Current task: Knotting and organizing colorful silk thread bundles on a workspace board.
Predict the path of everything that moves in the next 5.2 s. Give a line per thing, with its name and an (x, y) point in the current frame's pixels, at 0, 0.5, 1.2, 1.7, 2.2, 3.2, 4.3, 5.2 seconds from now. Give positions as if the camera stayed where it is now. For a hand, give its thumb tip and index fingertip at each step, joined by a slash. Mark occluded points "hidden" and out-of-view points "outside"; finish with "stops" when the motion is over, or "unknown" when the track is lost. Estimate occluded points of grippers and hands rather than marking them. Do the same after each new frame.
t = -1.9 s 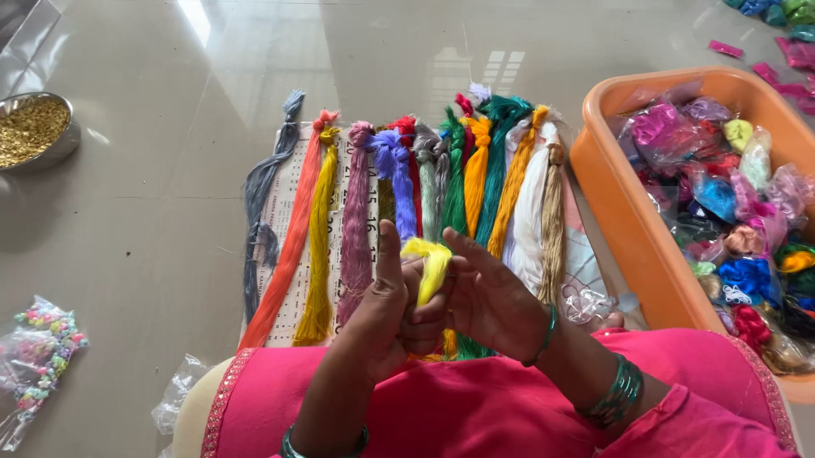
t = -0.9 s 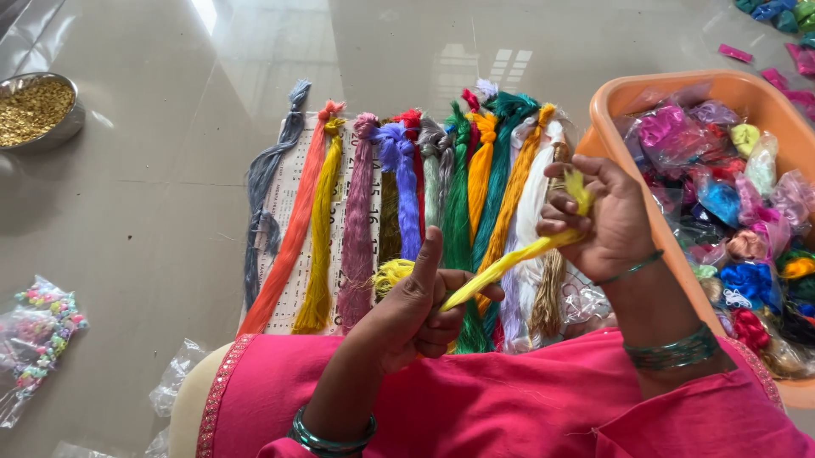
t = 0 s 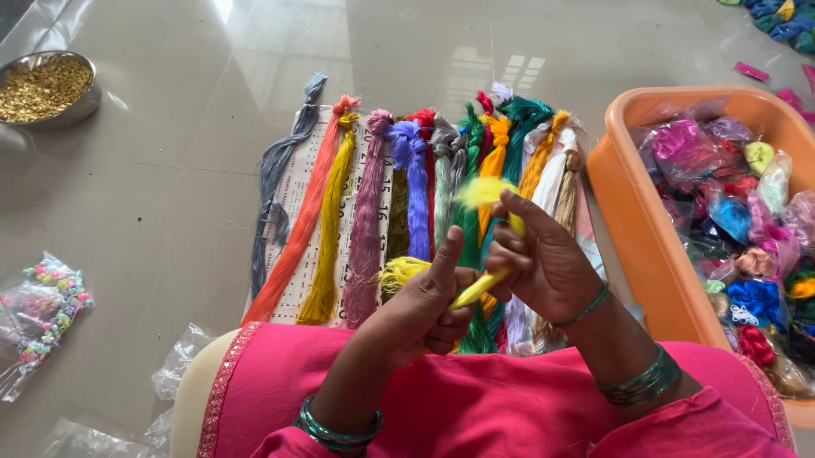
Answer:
bright yellow silk thread bundle: (476, 290) (499, 271) (453, 277) (488, 286) (502, 264) (473, 256) (473, 241) (443, 224)
left hand: (448, 230)/(493, 297) (439, 227)/(492, 292) (435, 222)/(459, 279) (494, 290)/(499, 310) (467, 272)/(486, 291) (462, 274)/(478, 292) (459, 270)/(471, 276) (340, 256)/(341, 248)
right hand: (518, 200)/(499, 214) (569, 170)/(560, 197) (466, 237)/(431, 295) (505, 201)/(492, 219) (580, 171)/(546, 194) (489, 233)/(467, 220) (546, 218)/(531, 208) (598, 196)/(581, 185)

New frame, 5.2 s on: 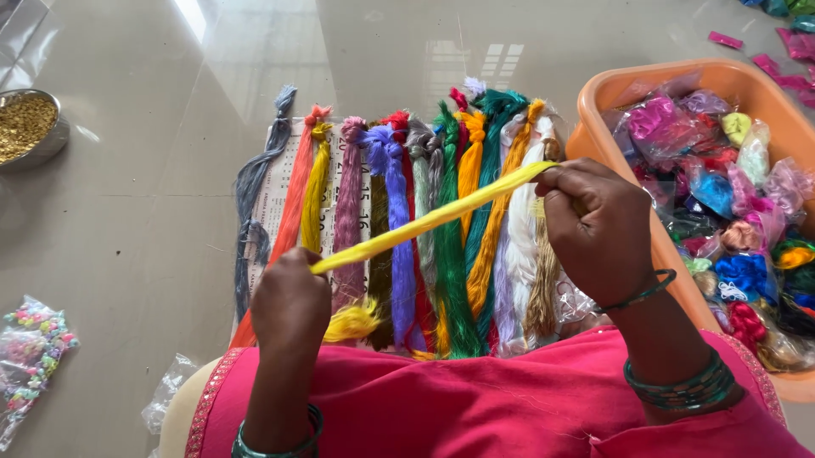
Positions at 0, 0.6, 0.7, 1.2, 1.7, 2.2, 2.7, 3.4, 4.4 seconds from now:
bright yellow silk thread bundle: (410, 230) (413, 267) (438, 253) (418, 259) (398, 276) (416, 282) (429, 269) (438, 275) (443, 277)
left hand: (313, 271)/(315, 263) (460, 306)/(425, 203) (472, 305)/(440, 214) (414, 288)/(420, 294) (410, 284)/(420, 297) (415, 289)/(428, 299) (410, 287)/(429, 292) (452, 304)/(439, 319) (429, 290)/(446, 298)
right hand: (558, 190)/(540, 179) (473, 246)/(459, 229) (484, 236)/(469, 220) (479, 251)/(466, 233) (495, 294)/(488, 278) (416, 294)/(394, 269) (481, 260)/(462, 249) (456, 227)/(430, 245) (497, 199)/(473, 242)

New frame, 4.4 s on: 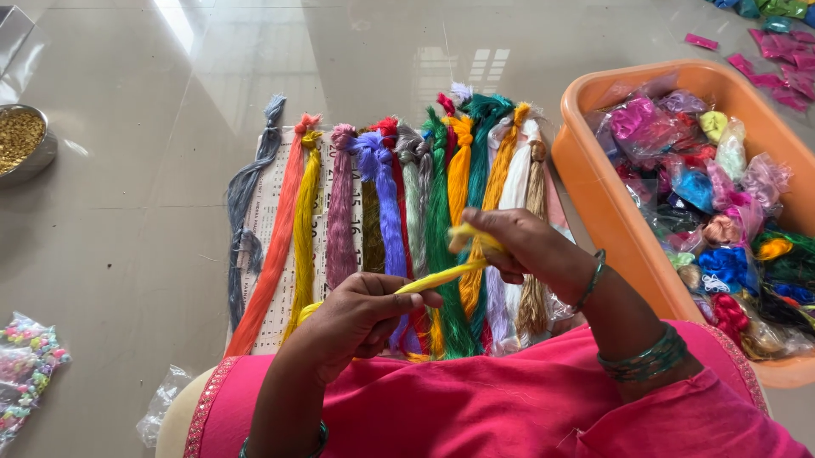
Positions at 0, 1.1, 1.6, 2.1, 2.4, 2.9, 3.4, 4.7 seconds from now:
bright yellow silk thread bundle: (430, 281) (426, 290) (426, 256) (413, 258) (409, 262) (424, 270) (394, 241) (421, 255)
left hand: (417, 294)/(434, 302) (461, 314)/(446, 258) (400, 261)/(417, 276) (362, 244)/(386, 238) (399, 253)/(413, 248) (428, 275)/(439, 287) (387, 246)/(409, 250) (415, 264)/(423, 268)
right hand: (481, 204)/(460, 246) (450, 284)/(440, 265) (466, 267)/(465, 254) (426, 274)/(428, 264) (438, 271)/(428, 252) (442, 269)/(425, 254) (434, 259)/(414, 237) (438, 273)/(450, 253)

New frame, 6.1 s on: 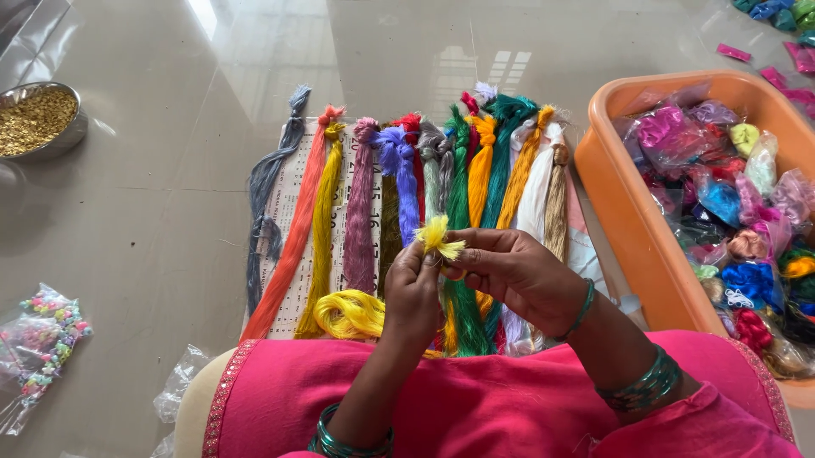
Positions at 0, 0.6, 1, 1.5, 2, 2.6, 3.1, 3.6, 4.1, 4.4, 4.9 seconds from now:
bright yellow silk thread bundle: (436, 244) (456, 245) (453, 244) (458, 266) (467, 236) (467, 238) (457, 235) (445, 240) (448, 249) (449, 248) (440, 242)
left hand: (432, 249)/(445, 237) (458, 262)/(462, 264) (464, 266)/(478, 265) (473, 265)/(445, 254) (479, 267)/(474, 252) (481, 263)/(476, 252) (481, 262)/(470, 255) (453, 253)/(444, 246) (451, 256)/(453, 258) (449, 254)/(452, 257) (437, 246)/(436, 247)
right hand: (468, 252)/(444, 240) (463, 253)/(449, 254) (459, 248)/(445, 250) (469, 230)/(456, 236) (467, 231)/(458, 239) (472, 228)/(462, 227) (474, 227)/(463, 228) (462, 256)/(453, 224) (472, 245)/(470, 225) (472, 247)/(471, 231) (459, 261)/(451, 251)

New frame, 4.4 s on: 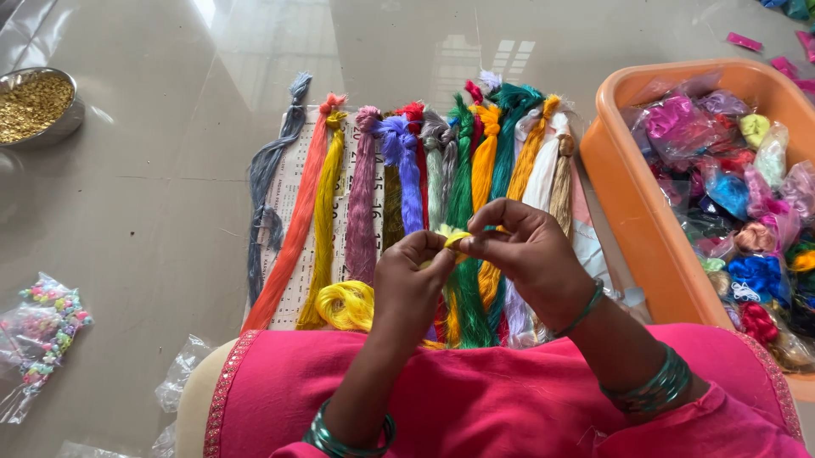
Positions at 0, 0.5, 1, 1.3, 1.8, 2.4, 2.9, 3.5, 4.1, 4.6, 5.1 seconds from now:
bright yellow silk thread bundle: (452, 240) (443, 234) (446, 229) (445, 227) (450, 231) (447, 229) (457, 228) (456, 226) (450, 237) (448, 253) (445, 268)
left hand: (453, 246)/(455, 250) (441, 238)/(439, 239) (440, 237)/(438, 232) (443, 238)/(436, 232) (449, 243)/(444, 238) (438, 240)/(441, 240) (442, 239)/(449, 233) (439, 235)/(446, 224) (432, 243)/(444, 232) (437, 259)/(439, 249) (433, 272)/(423, 234)
right hand: (476, 239)/(475, 223) (463, 253)/(455, 243) (454, 257)/(451, 229) (453, 255)/(451, 229) (464, 238)/(454, 237) (456, 246)/(457, 225) (461, 235)/(462, 232) (464, 232)/(465, 220) (460, 246)/(456, 222) (467, 256)/(450, 245) (459, 270)/(435, 255)

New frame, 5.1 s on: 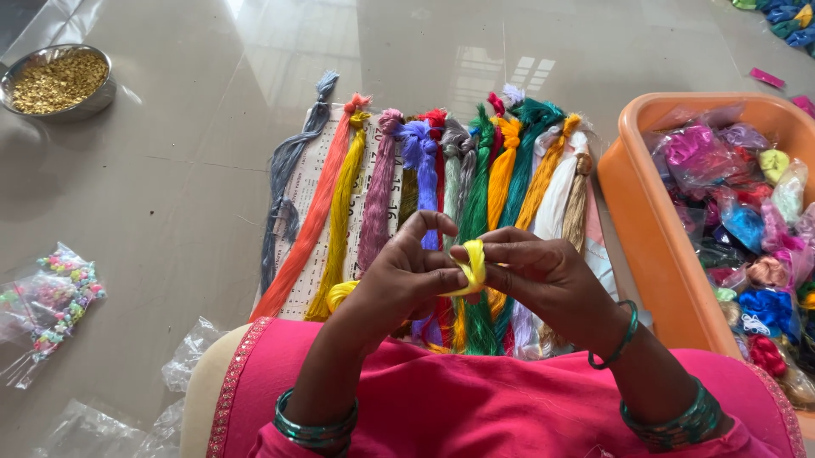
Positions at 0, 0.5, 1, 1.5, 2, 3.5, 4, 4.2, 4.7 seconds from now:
bright yellow silk thread bundle: (472, 270) (473, 289) (467, 274) (466, 257) (464, 264) (487, 250) (494, 255) (491, 254) (499, 262)
left hand: (461, 272)/(453, 234) (466, 289)/(470, 249) (461, 266)/(454, 243) (469, 262)/(446, 236) (461, 253)/(443, 231) (473, 264)/(471, 246) (472, 264)/(471, 266) stops
right hand: (487, 273)/(463, 256) (493, 292)/(475, 290) (481, 282)/(472, 283) (478, 269)/(472, 254) (489, 269)/(464, 266) (524, 235)/(508, 246) (531, 239)/(532, 248) (530, 249)/(529, 250) (491, 279)/(481, 259)

